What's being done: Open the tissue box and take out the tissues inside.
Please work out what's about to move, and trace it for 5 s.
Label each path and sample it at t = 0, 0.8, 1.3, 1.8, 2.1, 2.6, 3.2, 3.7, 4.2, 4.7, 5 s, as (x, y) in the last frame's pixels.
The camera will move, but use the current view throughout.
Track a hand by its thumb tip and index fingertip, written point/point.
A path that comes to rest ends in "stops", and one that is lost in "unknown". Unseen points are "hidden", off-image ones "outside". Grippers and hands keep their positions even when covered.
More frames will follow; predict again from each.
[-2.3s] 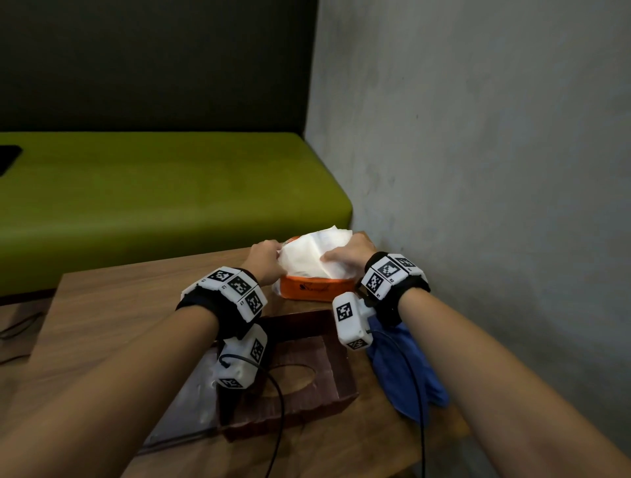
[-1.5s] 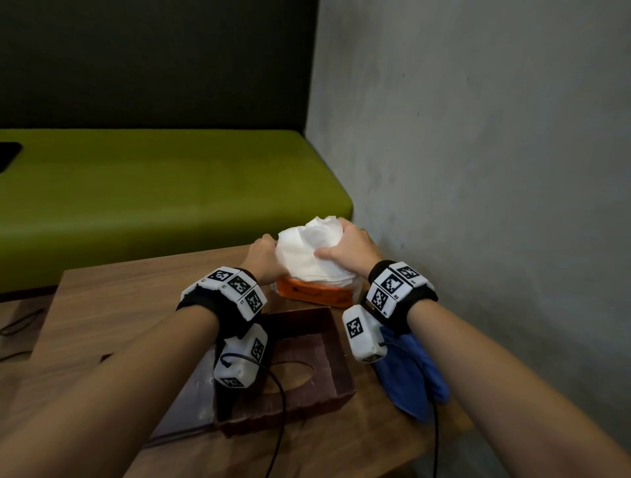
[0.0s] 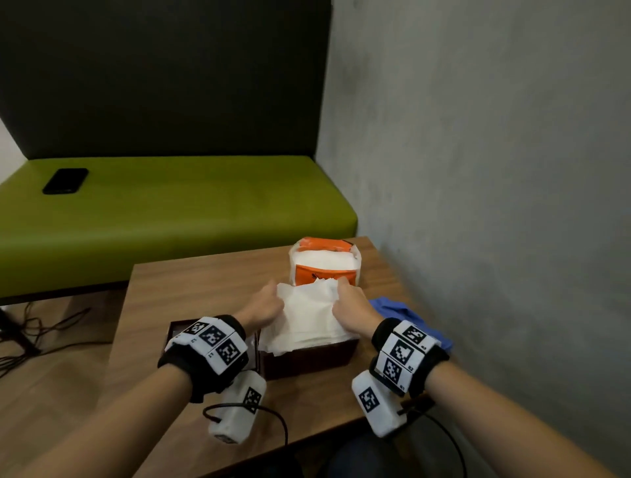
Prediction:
stack of white tissues: (325, 260) (325, 260) (325, 260) (325, 260) (325, 260) (325, 260) (324, 259) (322, 262) (325, 255) (330, 244) (333, 234)
orange plastic tissue pack: (325, 263) (325, 263) (325, 263) (325, 263) (325, 263) (324, 262) (324, 268) (323, 270) (327, 274) (327, 276) (303, 275)
left hand: (274, 303)/(284, 295) (285, 325)/(286, 311) (285, 332)/(295, 311) (292, 328)/(287, 314) (301, 304)/(294, 292) (316, 273)/(310, 237) (316, 260)/(305, 244) (313, 270)/(302, 250) (313, 272)/(297, 251) (324, 264)/(295, 251) (314, 223)/(301, 242)
right hand: (343, 301)/(336, 290) (323, 336)/(320, 317) (326, 334)/(318, 321) (324, 323)/(318, 311) (334, 306)/(334, 304) (337, 259)/(344, 258) (330, 277)/(341, 271) (326, 275)/(338, 268) (326, 260)/(336, 253) (330, 243)/(340, 227) (342, 231)/(350, 212)

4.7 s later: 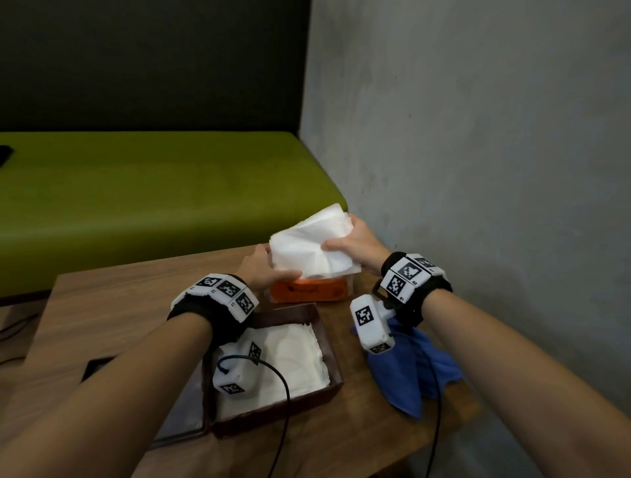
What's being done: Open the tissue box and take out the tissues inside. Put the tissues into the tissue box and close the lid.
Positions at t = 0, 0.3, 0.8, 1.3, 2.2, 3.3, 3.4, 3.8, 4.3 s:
stack of white tissues: (314, 245) (317, 236) (277, 285) (268, 351) (274, 353) (279, 352) (280, 353) (276, 363) (276, 363)
flat dark brown box lid: (173, 404) (173, 404) (173, 404) (173, 404) (173, 404) (173, 404) (173, 404) (132, 412) (98, 365)
orange plastic tissue pack: (311, 284) (279, 288) (283, 282) (286, 276) stops
left hand: (305, 272)/(270, 253) (290, 223)/(276, 243) (243, 271)/(262, 271) (236, 332)/(231, 322) (265, 384)/(262, 331) (286, 377)/(279, 323) (289, 377)/(279, 328) (207, 444)/(198, 399) (129, 337)/(128, 334)
right hand: (313, 246)/(326, 224) (328, 232)/(339, 206) (313, 269)/(302, 271) (302, 330)/(317, 298) (289, 362)/(295, 316) (288, 361)/(295, 307) (290, 362)/(297, 322) (223, 425)/(216, 413) (203, 408)/(217, 363)

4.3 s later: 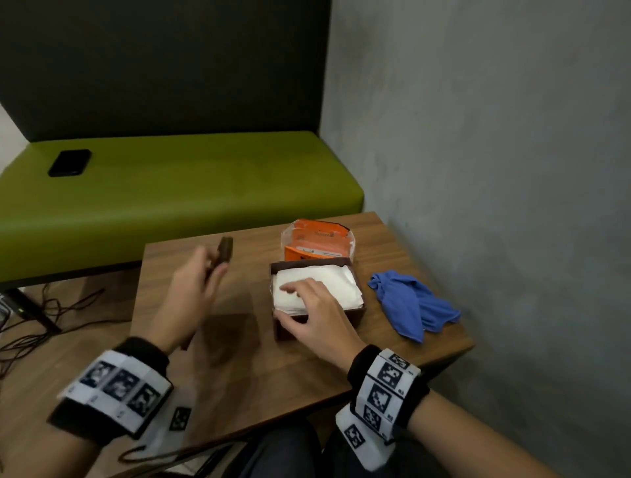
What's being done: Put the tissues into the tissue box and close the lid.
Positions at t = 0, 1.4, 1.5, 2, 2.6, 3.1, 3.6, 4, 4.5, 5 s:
brown woven tissue box: (317, 298) (317, 298) (317, 298) (317, 298) (306, 300) (310, 280) (306, 296) stops
flat dark brown box lid: (214, 276) (317, 280) (318, 281) (316, 283) (306, 290) hidden hidden hidden hidden hidden
left hand: (228, 263)/(226, 262) (307, 320)/(287, 247) (306, 321)/(286, 248) (313, 307)/(279, 253) (266, 247)/(290, 274) (277, 273)/(267, 260) (277, 292)/(265, 268) (296, 279)/(298, 277) (292, 274)/(293, 272) (297, 266)/(297, 268)
right hand: (275, 309)/(280, 284) (335, 318)/(311, 252) (337, 319)/(324, 250) (325, 317)/(325, 252) (323, 273)/(337, 283) (338, 247)/(336, 258) (329, 314)/(335, 286) (313, 276)/(316, 272) (315, 272)/(314, 270) (308, 277)/(312, 279)

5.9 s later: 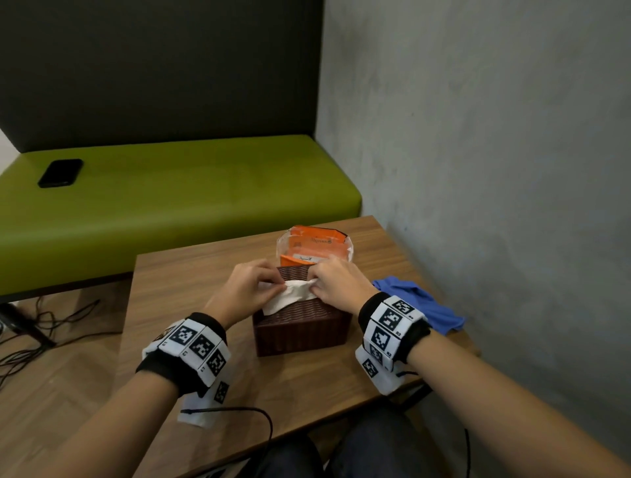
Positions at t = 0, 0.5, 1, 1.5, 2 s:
stack of white tissues: (293, 294) (305, 289) stops
left hand: (286, 288)/(284, 288) (291, 287)/(289, 292) (283, 286)/(289, 289) (290, 285)/(290, 284) (284, 279)/(287, 275)
right hand: (315, 280)/(313, 282) (318, 282)/(325, 283) (323, 281)/(322, 281) (321, 277)/(321, 275) (318, 272)/(322, 265)

